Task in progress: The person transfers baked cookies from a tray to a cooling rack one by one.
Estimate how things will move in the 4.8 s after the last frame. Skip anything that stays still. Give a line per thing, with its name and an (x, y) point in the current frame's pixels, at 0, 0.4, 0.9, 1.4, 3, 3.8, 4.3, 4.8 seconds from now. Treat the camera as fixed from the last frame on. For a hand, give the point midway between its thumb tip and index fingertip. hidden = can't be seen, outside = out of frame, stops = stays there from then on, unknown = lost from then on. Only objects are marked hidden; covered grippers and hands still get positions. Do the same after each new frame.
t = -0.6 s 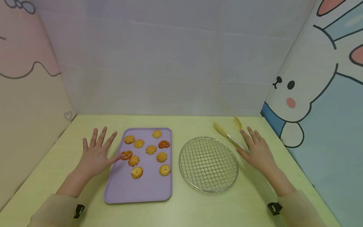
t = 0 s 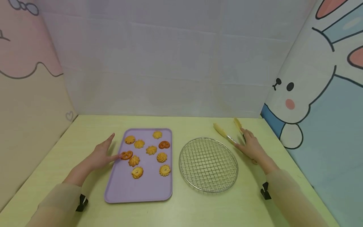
yellow-tipped metal tongs: (235, 137) (235, 137) (235, 137) (238, 135) (239, 125) (216, 137) (200, 153) (193, 161)
left hand: (117, 145) (118, 148) (120, 152) stops
right hand: (238, 136) (235, 135) (236, 136) (239, 134) (241, 127) (219, 140) (202, 156) (193, 163)

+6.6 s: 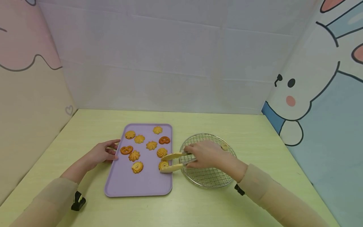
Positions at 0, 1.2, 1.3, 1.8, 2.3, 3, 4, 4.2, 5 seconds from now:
yellow-tipped metal tongs: (184, 160) (210, 145) (213, 144) (219, 144) (219, 143) (220, 143) (212, 142) (207, 144) (185, 158)
round swirl cookie with dark center: (164, 166) (186, 143) (188, 141) (197, 139) stops
right hand: (185, 161) (211, 148) (213, 147) (220, 145) (221, 144) (221, 145) (213, 145) (208, 146) (186, 160)

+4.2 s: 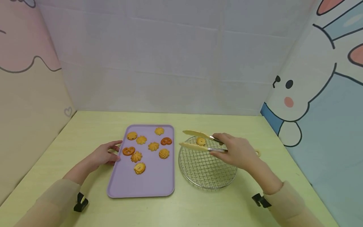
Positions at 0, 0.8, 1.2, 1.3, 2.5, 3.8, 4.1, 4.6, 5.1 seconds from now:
yellow-tipped metal tongs: (209, 144) (188, 158) (177, 162) (175, 162) (160, 169) (168, 163) (173, 160) (188, 151) (201, 150)
round swirl cookie with dark center: (140, 168) (140, 168) (140, 168) (140, 168) (140, 168) (145, 164) (149, 159) (164, 149) (176, 147)
right hand: (211, 146) (189, 160) (178, 163) (175, 164) (161, 170) (168, 166) (174, 161) (189, 154) (202, 152)

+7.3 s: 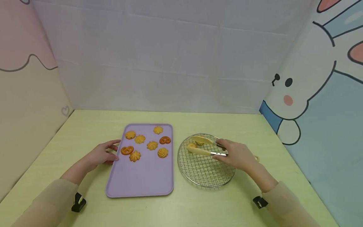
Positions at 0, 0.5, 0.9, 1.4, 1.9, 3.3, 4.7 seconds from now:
yellow-tipped metal tongs: (213, 148) (207, 147) (200, 146) (191, 147) (185, 150) (183, 151) (197, 143)
ridged golden swirl cookie: (163, 153) (163, 153) (163, 153) (163, 153) (163, 153) (162, 152) (173, 144)
right hand: (213, 150) (208, 148) (200, 147) (191, 150) (185, 151) (182, 151) (197, 145)

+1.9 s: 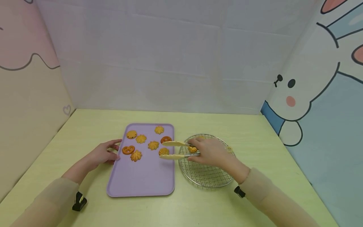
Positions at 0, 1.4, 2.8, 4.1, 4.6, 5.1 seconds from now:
yellow-tipped metal tongs: (187, 150) (184, 151) (198, 144) (231, 137) (237, 141) (236, 145)
ridged golden swirl cookie: (164, 152) (164, 152) (175, 144) (207, 133) (214, 136) (214, 140)
right hand: (186, 152) (183, 151) (199, 146) (234, 141) (239, 144) (237, 147)

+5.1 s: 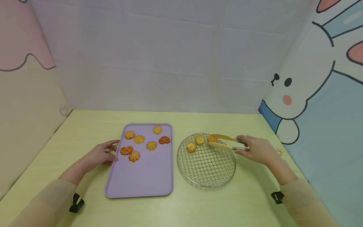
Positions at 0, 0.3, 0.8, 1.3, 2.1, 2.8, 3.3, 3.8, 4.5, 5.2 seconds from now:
yellow-tipped metal tongs: (234, 144) (233, 144) (234, 144) (232, 142) (223, 136) (207, 133) (195, 131) (185, 133) (181, 138) (181, 138)
right hand: (235, 146) (234, 147) (235, 147) (234, 144) (224, 139) (210, 137) (197, 134) (187, 135) (183, 139) (182, 138)

